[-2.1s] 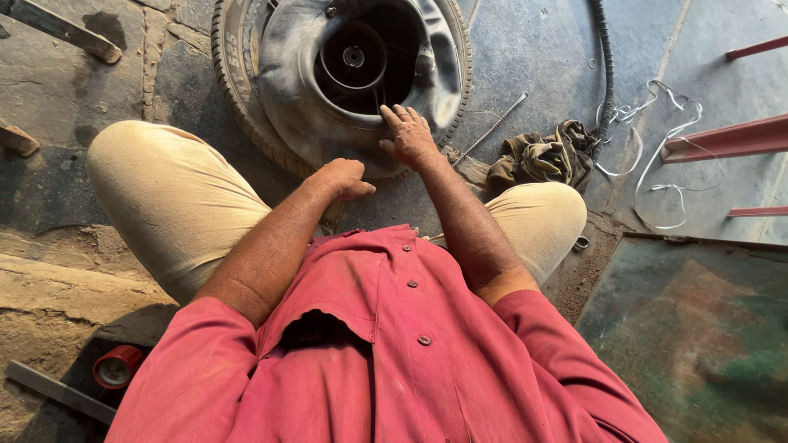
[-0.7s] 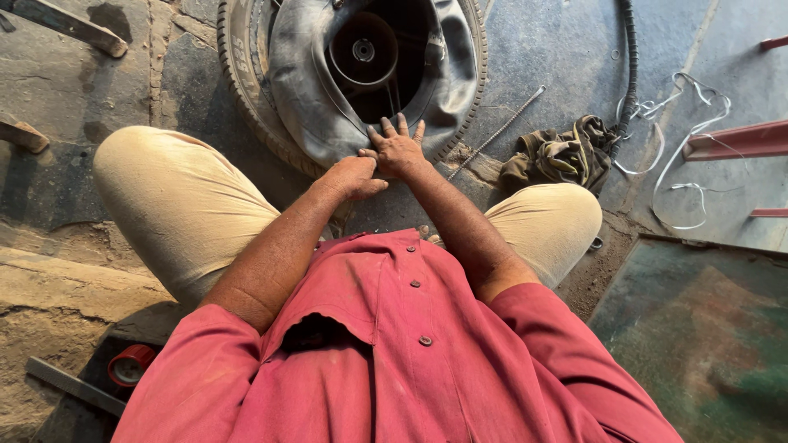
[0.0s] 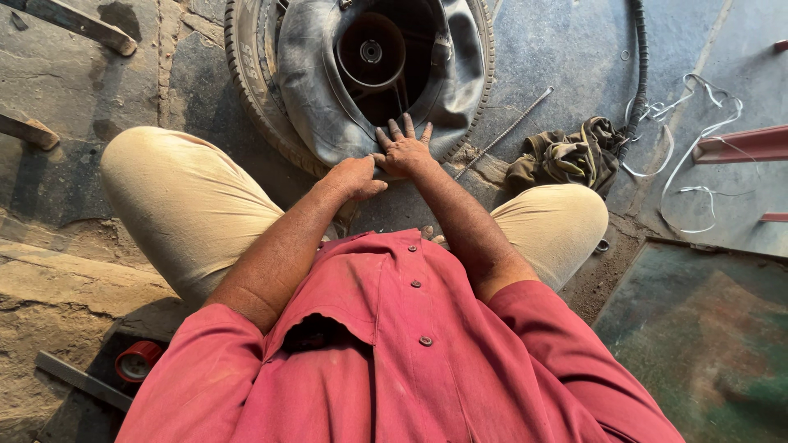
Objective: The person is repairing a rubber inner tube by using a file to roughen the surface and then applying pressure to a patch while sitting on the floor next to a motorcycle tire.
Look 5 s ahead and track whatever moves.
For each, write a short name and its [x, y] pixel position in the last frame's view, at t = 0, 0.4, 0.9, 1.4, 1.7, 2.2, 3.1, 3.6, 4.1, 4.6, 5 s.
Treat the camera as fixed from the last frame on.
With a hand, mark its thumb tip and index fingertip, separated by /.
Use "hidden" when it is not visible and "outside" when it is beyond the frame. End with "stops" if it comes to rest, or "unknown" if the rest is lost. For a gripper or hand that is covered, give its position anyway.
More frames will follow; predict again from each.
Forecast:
grey rubber inner tube: [351, 130] [352, 130] [354, 132] [365, 138] [371, 141] [378, 142] [385, 141] [371, 167] [385, 157] [381, 160] [376, 170]
left hand: [382, 188]/[367, 170] [379, 188]/[366, 174] [379, 188]/[366, 175] [360, 153]/[346, 149] [336, 142]/[298, 135] [317, 111]/[314, 129] [354, 125]/[359, 115] [325, 121]/[293, 108] [345, 124]/[318, 108] [357, 95]/[338, 88] [352, 94]/[318, 72]
right hand: [369, 156]/[379, 130] [372, 153]/[381, 129] [384, 146]/[392, 114] [399, 123]/[412, 102] [443, 105]/[469, 91] [458, 97]/[460, 101] [443, 112]/[463, 101] [438, 118]/[456, 111] [444, 113]/[460, 107] [443, 115]/[458, 112] [440, 119]/[455, 112]

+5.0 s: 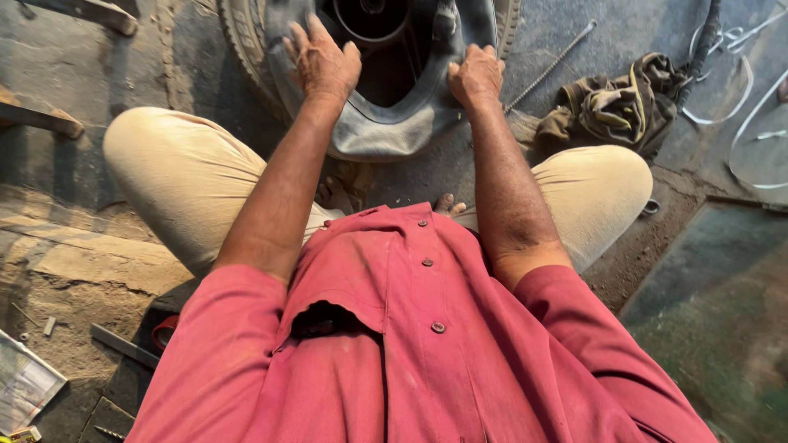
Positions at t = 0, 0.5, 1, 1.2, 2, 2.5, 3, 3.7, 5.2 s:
grey rubber inner tube: [382, 128] [386, 129] [391, 125] [390, 126] [390, 126] [392, 128] [405, 128] [401, 103] [344, 77]
left hand: [349, 43]/[308, 19] [320, 26]/[277, 15] [316, 46]/[268, 36] [316, 55]/[268, 47] [315, 60]/[268, 55] [316, 61]/[269, 58] [321, 59]/[278, 52] [300, 25]/[272, 27] [399, 135]/[403, 111]

